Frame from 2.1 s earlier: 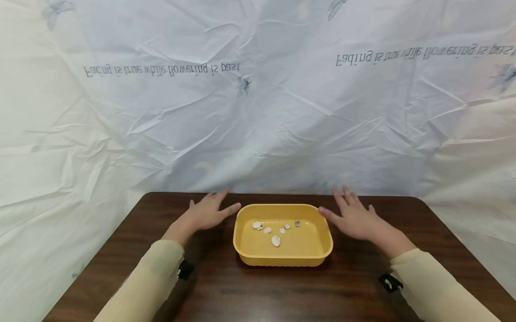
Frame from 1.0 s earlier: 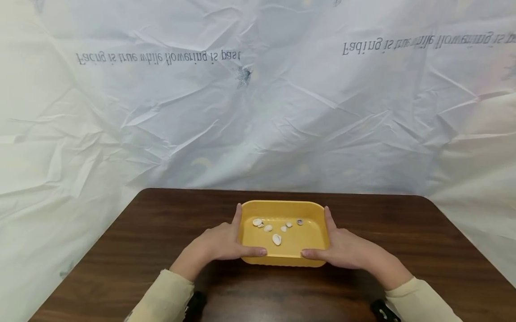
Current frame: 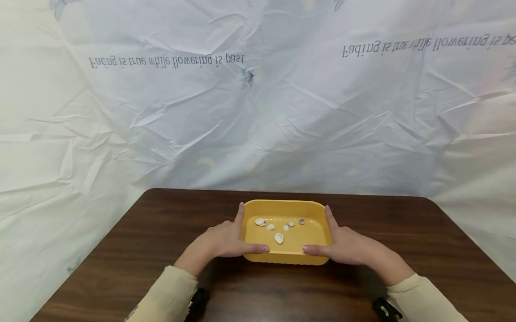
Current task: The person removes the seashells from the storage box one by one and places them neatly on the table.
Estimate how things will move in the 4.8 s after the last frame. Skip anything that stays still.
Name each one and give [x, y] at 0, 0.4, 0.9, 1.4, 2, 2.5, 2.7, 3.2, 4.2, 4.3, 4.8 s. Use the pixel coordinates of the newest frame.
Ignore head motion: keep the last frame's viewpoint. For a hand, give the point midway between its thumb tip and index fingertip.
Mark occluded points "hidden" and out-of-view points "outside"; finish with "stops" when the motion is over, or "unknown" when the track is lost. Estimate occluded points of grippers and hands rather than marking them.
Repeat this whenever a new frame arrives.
large white seashell: [279, 238] [279, 238] [279, 238] [279, 238] [279, 238] [279, 238] [281, 230] [281, 216] [251, 294] [251, 296] [255, 303]
right hand: [322, 228] [321, 228] [323, 223] [299, 217] [281, 240] [280, 245] [281, 237] [280, 225] [254, 305] stops

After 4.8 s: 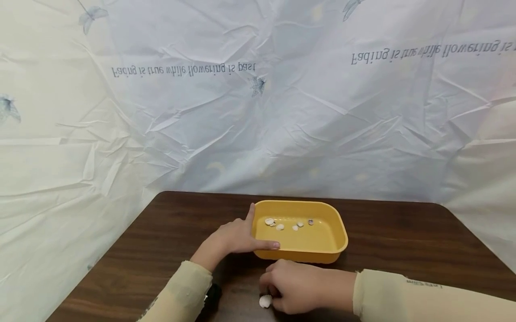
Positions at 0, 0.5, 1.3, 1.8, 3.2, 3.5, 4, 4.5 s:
large white seashell: [265, 301] [247, 298] [238, 293] stops
small white seashell: [295, 228] [295, 228] [295, 228] [295, 228] [295, 228] [295, 227] [287, 231] [282, 228]
right hand: [267, 306] [247, 306] [241, 293] [265, 232] [296, 228] [296, 232] [289, 236] [286, 231]

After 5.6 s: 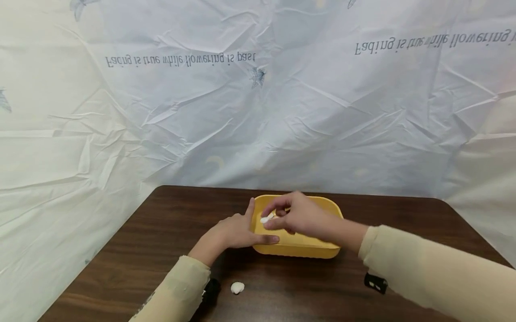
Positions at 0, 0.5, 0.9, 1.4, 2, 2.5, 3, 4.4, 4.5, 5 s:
small white seashell: [264, 220] [248, 271] [251, 284] stops
right hand: [264, 226] [246, 278] [249, 292] [248, 296] [248, 296] [252, 266] [294, 205] [300, 223] stops

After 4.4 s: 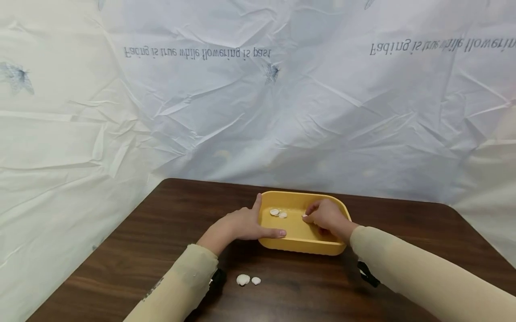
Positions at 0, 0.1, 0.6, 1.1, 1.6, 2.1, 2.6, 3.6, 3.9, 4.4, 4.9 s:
small white seashell: [305, 216] [305, 216] [303, 217] [299, 216] [295, 211] [287, 204] [274, 233] [269, 284] stops
right hand: [307, 220] [306, 220] [304, 221] [301, 222] [298, 215] [288, 209] [274, 239] [268, 291] stops

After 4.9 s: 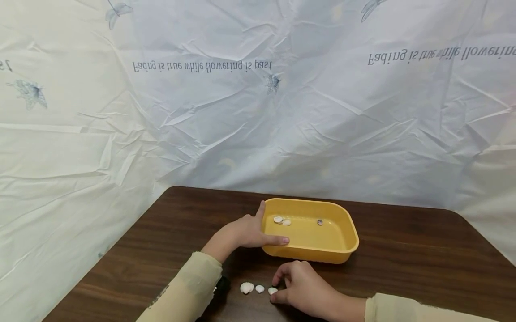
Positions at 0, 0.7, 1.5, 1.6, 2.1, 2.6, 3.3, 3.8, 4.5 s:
small purple and white seashell: [319, 222] [319, 222] hidden hidden hidden hidden [299, 229] stops
right hand: [271, 299] [273, 299] [294, 207] [294, 206] [306, 222] [306, 236] [300, 233] stops

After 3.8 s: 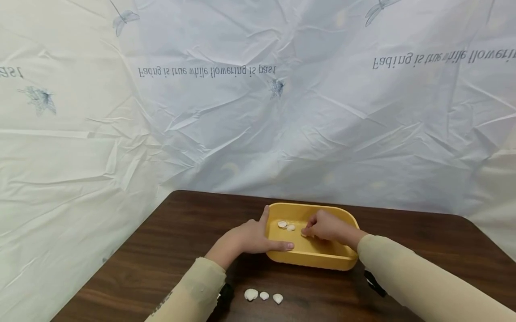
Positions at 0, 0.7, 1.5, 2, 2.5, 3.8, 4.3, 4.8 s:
right hand: [307, 238] [304, 237] [302, 237] [302, 236] [301, 237] [303, 233] [301, 252] [285, 249]

